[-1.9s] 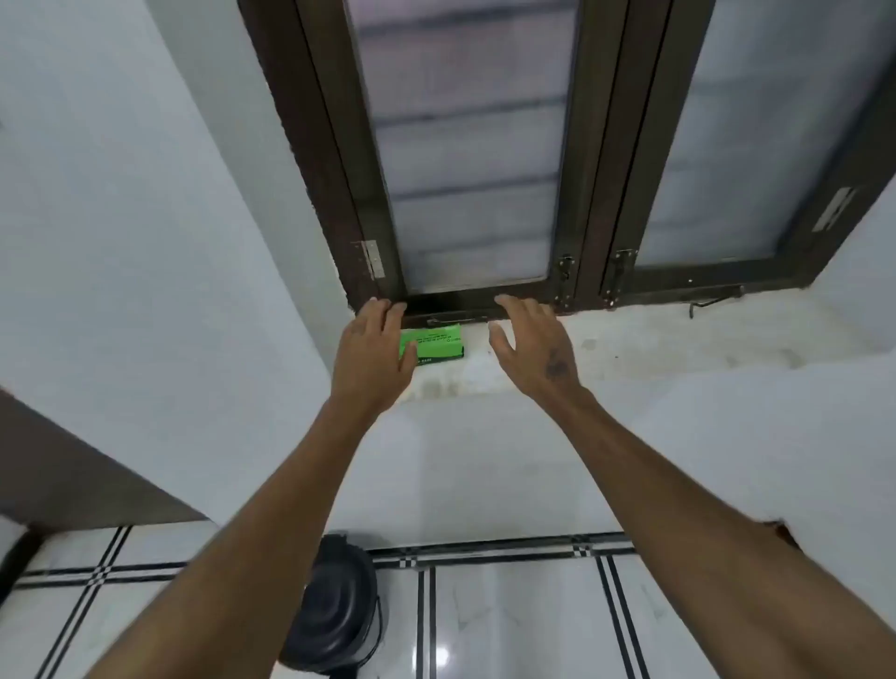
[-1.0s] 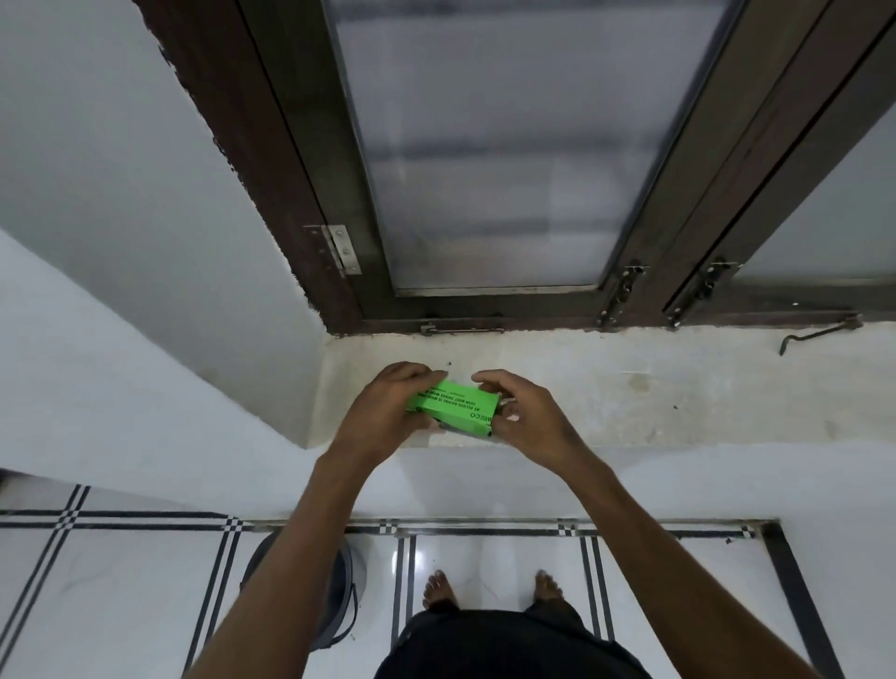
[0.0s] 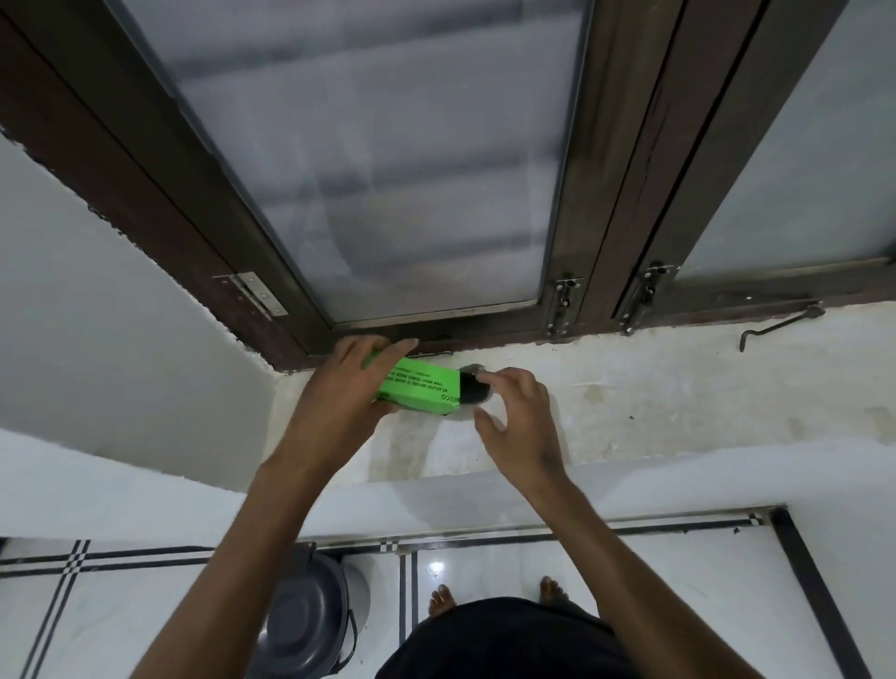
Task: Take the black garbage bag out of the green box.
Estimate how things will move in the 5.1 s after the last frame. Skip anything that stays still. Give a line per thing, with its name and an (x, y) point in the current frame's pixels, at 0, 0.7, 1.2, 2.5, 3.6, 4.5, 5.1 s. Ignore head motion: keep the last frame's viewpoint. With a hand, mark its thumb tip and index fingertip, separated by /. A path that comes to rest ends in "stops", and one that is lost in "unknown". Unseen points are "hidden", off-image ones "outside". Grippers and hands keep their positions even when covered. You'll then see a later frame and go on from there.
green box: (413, 384) (350, 422) stops
roll of black garbage bags: (473, 386) (486, 399) (552, 414) (531, 398) (532, 401) (528, 423) (530, 407)
black garbage bag: hidden hidden hidden (666, 386) (668, 394) (659, 405) (690, 401)
left hand: (390, 410)/(408, 341) (381, 429)/(392, 419) (549, 416)/(562, 406) (554, 396)/(552, 394) (541, 398)/(549, 394) (531, 391)/(545, 393) (526, 379)/(548, 378)
right hand: (479, 410)/(481, 374) (494, 426)/(517, 412) (572, 392)/(571, 383) (806, 335)/(815, 320) (609, 382)/(617, 383) (610, 369)/(606, 338) (567, 373)/(565, 378)

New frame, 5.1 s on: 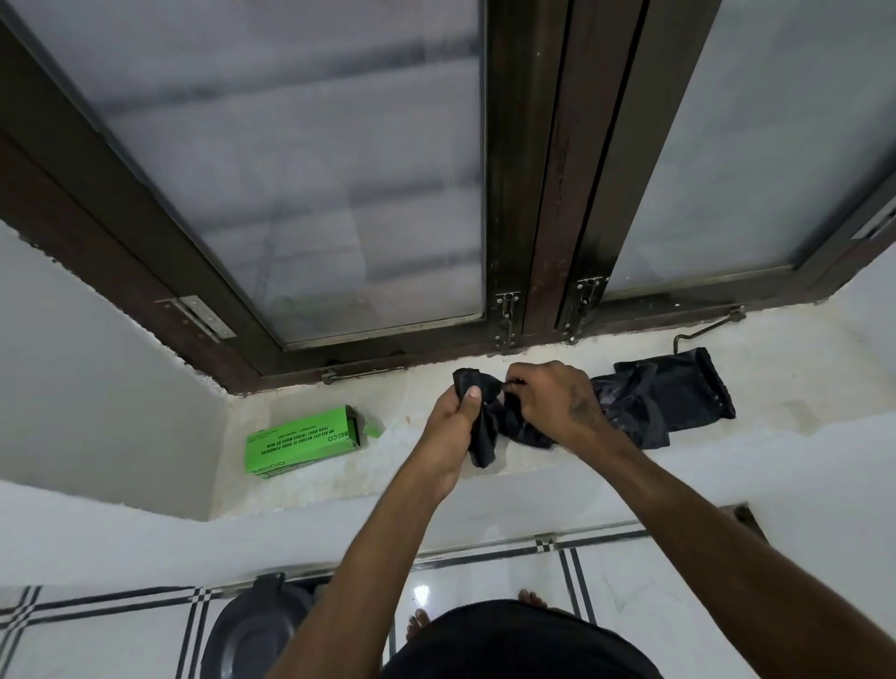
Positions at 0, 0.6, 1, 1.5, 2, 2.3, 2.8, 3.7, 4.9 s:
green box: (302, 441) (302, 441) (302, 441) (302, 441) (302, 441) (302, 441) (302, 441) (314, 433) (337, 437)
roll of black garbage bags: (477, 416) (445, 393) (436, 397) (450, 405) (445, 395) (427, 389) (399, 406) (403, 405) hidden
black garbage bag: (623, 402) (639, 395) (639, 397) (634, 400) (648, 392) (635, 397) stops
left hand: (473, 389)/(494, 387) (425, 373)/(445, 367) (410, 375)/(428, 375) (431, 376)/(458, 384) (440, 383)/(443, 370) (419, 379)/(414, 362) (319, 403)/(319, 395) (333, 448)/(317, 401) (362, 459)/(347, 408)
right hand: (514, 382)/(513, 386) (505, 369)/(537, 379) (512, 399)/(511, 394) (524, 409)/(524, 410) (547, 384)/(556, 355) (467, 407)/(473, 357) (427, 407)/(422, 394) (427, 402)/(418, 396) (382, 438)/(379, 431)

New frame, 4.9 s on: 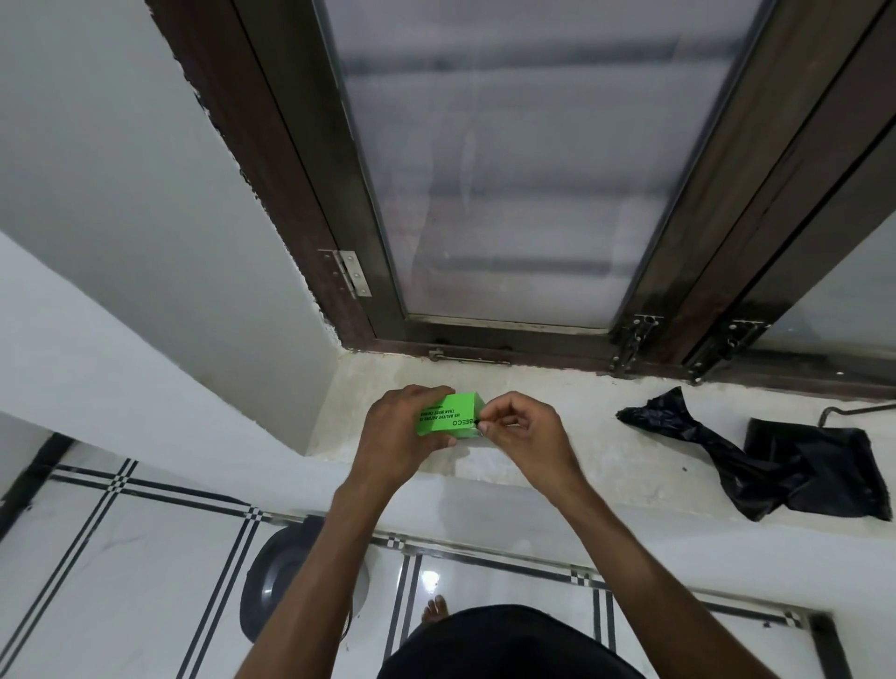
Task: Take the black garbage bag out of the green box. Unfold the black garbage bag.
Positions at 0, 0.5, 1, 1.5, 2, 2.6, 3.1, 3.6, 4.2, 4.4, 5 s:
green box: (437, 414) (417, 407) (407, 410) stops
black garbage bag: (763, 462) (763, 462) (763, 462) (785, 486) outside outside outside outside outside outside outside
left hand: (456, 442)/(451, 390) (432, 440)/(432, 379) (706, 483)/(719, 483) (819, 548)/(837, 558) outside outside outside outside outside outside outside
right hand: (481, 428)/(481, 421) (521, 428)/(509, 415) outside (872, 523)/(893, 537) outside outside outside outside outside outside outside

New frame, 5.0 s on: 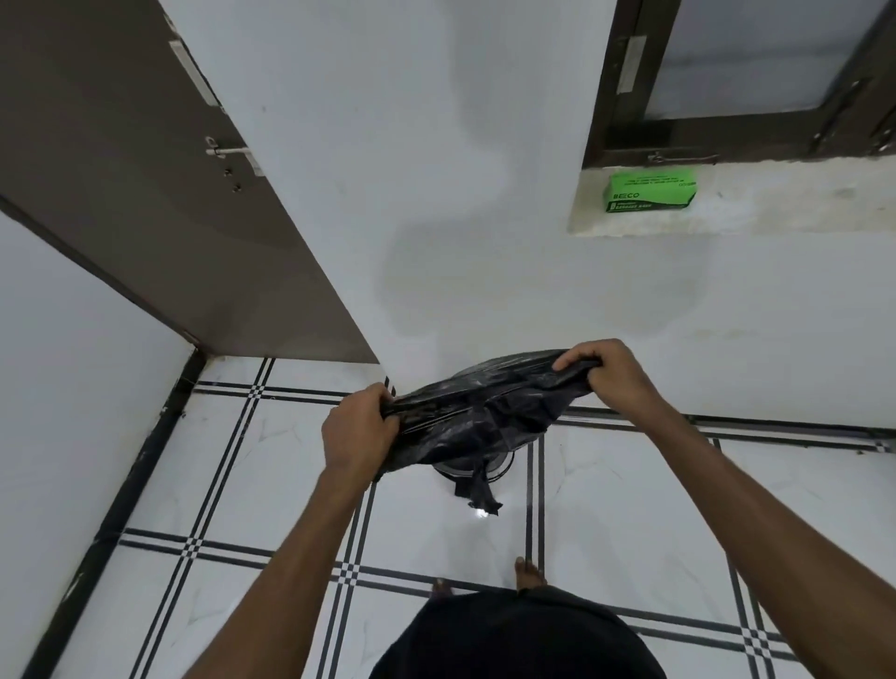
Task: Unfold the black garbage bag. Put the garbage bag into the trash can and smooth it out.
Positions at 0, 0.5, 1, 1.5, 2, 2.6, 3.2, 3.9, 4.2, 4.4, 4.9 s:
black garbage bag: (483, 413) (395, 421) (337, 428) (365, 434) (388, 430) (405, 435) (441, 400) (456, 423) (460, 431) (462, 426) (461, 420)
left hand: (387, 417)/(391, 411) (372, 372)/(390, 359) (304, 376)/(311, 375) (262, 435)/(267, 419) (307, 421)/(306, 422) (352, 413)/(340, 419) (397, 401)/(390, 398) (424, 425)/(425, 417) (430, 419)/(426, 420) (425, 411)/(424, 406) (425, 397)/(425, 399)
right hand: (603, 384)/(556, 373) (434, 407)/(412, 411) (389, 402)/(388, 389) (430, 406)/(466, 413) (450, 421)/(450, 402) (475, 433)/(457, 416) (489, 394)/(490, 401) (496, 423)/(494, 413) (499, 420)/(496, 423) (509, 415)/(500, 408) (500, 404)/(495, 408)

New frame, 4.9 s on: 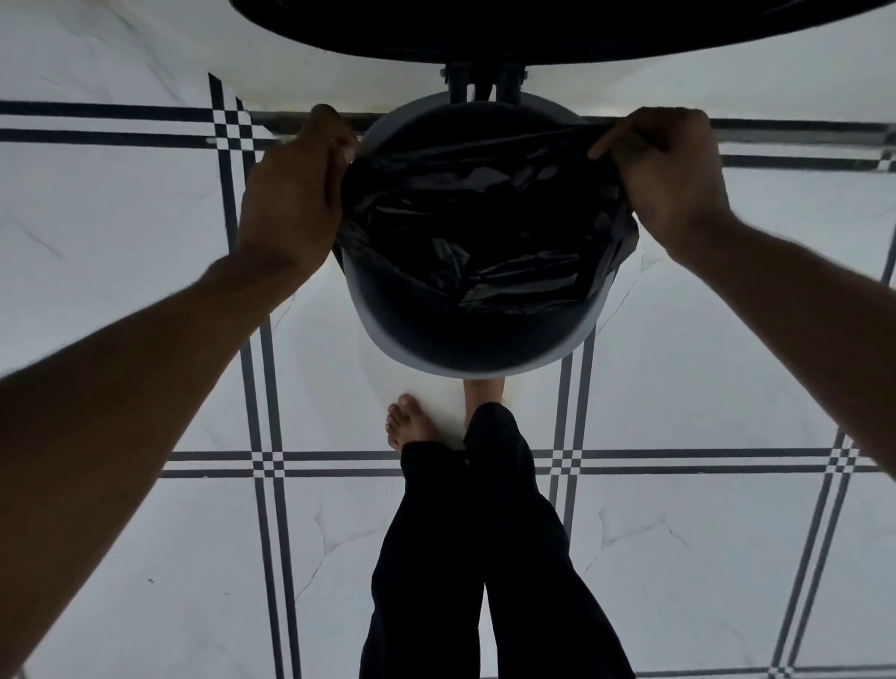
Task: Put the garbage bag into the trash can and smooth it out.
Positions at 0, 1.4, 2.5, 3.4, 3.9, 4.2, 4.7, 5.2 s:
black garbage bag: (484, 220) (483, 229) (487, 193) (484, 202) (486, 210) (484, 210) (486, 209) (481, 217)
left hand: (337, 136)/(338, 141) (357, 142)/(360, 144) (345, 181)/(350, 168) (327, 210)/(330, 191) (370, 230)/(347, 210) (388, 243)/(347, 214) (330, 207)/(347, 259) (365, 293)/(332, 259)
right hand: (618, 149)/(592, 161) (592, 192)/(584, 190) (609, 181)/(622, 176) (610, 263)/(645, 225) (633, 306)/(626, 310) (574, 297)/(597, 292) (605, 316)/(604, 320) (581, 340)/(584, 334)

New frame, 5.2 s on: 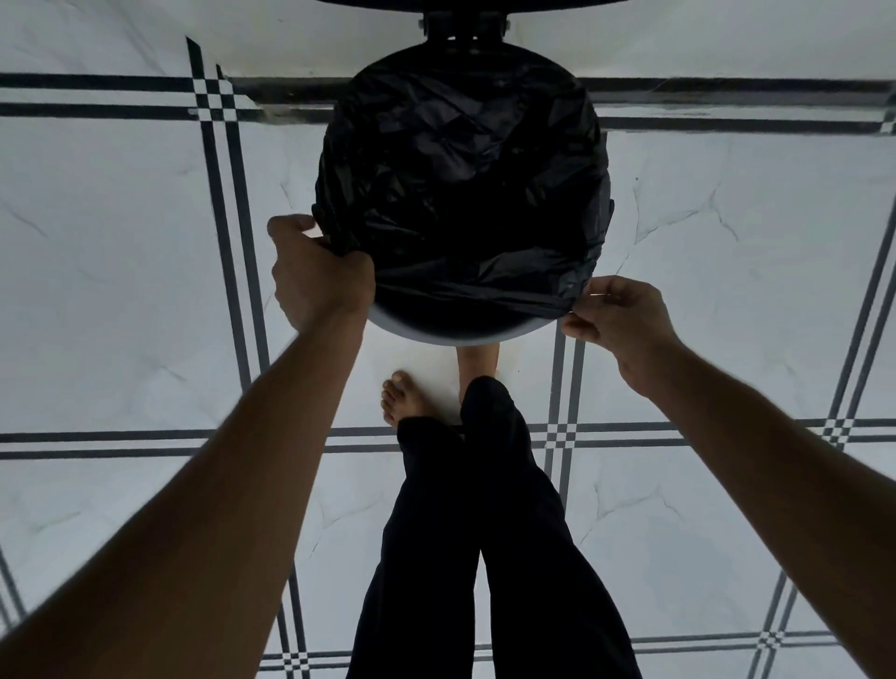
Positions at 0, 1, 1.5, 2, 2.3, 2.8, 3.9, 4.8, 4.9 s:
black garbage bag: (465, 178) (476, 188) (478, 197) (470, 205) (472, 206) (469, 204) (473, 207) (459, 193) (457, 192)
left hand: (348, 258)/(313, 225) (351, 270)/(361, 227) (348, 255)/(356, 220) (341, 271)/(345, 275) (346, 275)/(354, 290) (344, 288)/(352, 284) (346, 296)/(365, 295) (329, 213)/(347, 240) (333, 219)/(344, 244)
right hand: (569, 306)/(572, 299) (559, 325)/(558, 309) (557, 325)/(549, 304) (564, 334)/(552, 319) (523, 311)/(522, 323) (518, 333)/(531, 336) (516, 340)/(514, 347) (520, 281)/(512, 265) (452, 244)/(452, 210)

